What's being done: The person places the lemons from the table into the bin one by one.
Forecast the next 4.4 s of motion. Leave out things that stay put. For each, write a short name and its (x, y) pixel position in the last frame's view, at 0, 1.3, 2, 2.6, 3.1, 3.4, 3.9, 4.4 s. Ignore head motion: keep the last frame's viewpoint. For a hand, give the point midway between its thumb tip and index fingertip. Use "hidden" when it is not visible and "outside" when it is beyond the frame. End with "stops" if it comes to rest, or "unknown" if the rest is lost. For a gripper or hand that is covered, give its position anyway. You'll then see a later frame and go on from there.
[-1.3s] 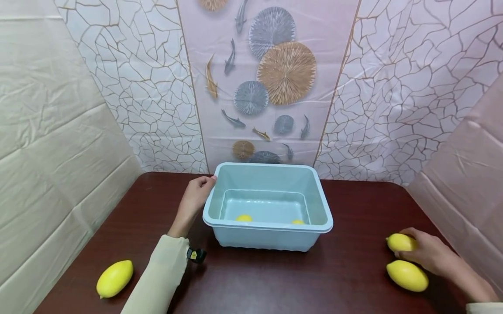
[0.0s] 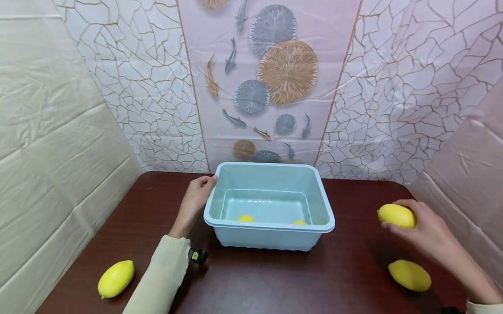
yellow lemon: (397, 216) (372, 198) (352, 195) (345, 193) (330, 190) (322, 194) (314, 192) (307, 195)
right hand: (392, 212) (369, 193) (348, 194) (341, 192) (329, 189) (323, 192) (314, 191) (306, 195)

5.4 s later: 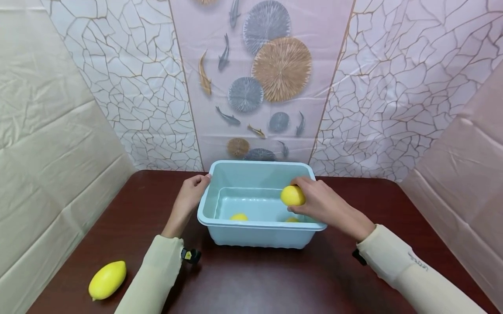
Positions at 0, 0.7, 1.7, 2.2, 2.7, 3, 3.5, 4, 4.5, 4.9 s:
yellow lemon: (293, 196) (289, 196) (283, 202) (279, 204) (280, 209) (279, 210) (279, 211) (279, 212) (285, 211) (285, 211)
right hand: (293, 197) (290, 199) (287, 204) (283, 205) (285, 209) (284, 209) (281, 209) (284, 212) (283, 199) (292, 189)

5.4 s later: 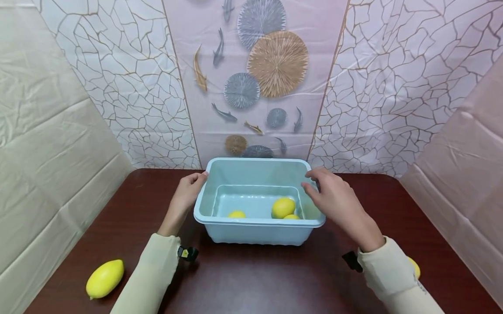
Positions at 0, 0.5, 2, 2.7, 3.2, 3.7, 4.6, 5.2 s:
yellow lemon: (105, 279) (105, 279) (105, 279) (105, 279) (105, 279) (105, 279) (118, 269) (131, 259)
left hand: (214, 177) (215, 177) (213, 177) (201, 184) (185, 212) (152, 249) (135, 270) (146, 257)

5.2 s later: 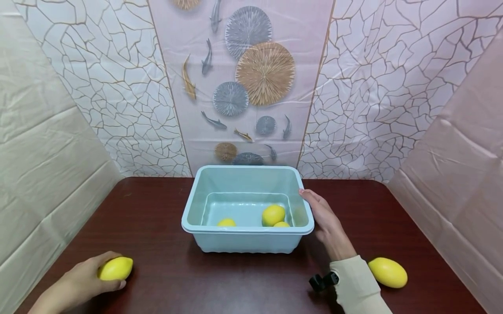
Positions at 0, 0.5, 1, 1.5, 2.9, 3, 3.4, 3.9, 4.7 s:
yellow lemon: (116, 270) (126, 263) (136, 252) (146, 239) (158, 201) (160, 198) (164, 192) (176, 185) (188, 178)
left hand: (132, 267) (145, 261) (154, 247) (161, 233) (168, 196) (170, 194) (175, 188) (188, 182) (199, 178)

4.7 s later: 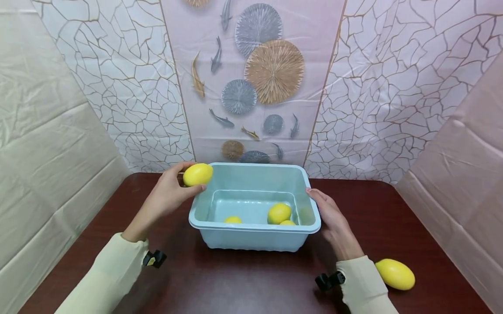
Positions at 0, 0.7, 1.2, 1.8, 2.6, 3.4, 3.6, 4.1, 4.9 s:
yellow lemon: (198, 175) (205, 173) (214, 175) (223, 183) (231, 195) (231, 199) (231, 199) (230, 202) (228, 209)
left hand: (207, 175) (215, 174) (222, 175) (232, 183) (240, 197) (236, 202) (236, 202) (235, 202) (233, 211)

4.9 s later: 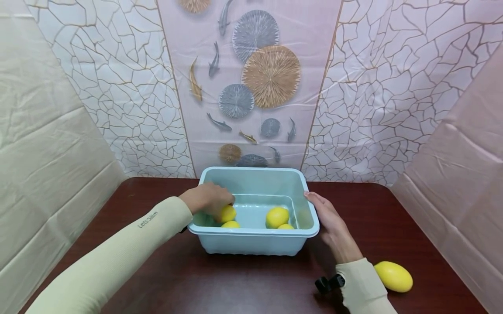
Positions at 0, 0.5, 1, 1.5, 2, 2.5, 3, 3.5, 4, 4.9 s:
left hand: (231, 215) (231, 215) (231, 216) (241, 206) (231, 184) (213, 183) (207, 184) (207, 188) stops
right hand: (306, 194) (306, 194) (307, 193) (306, 192) (305, 194) (306, 194) (306, 194) (305, 194) (309, 197) (342, 230)

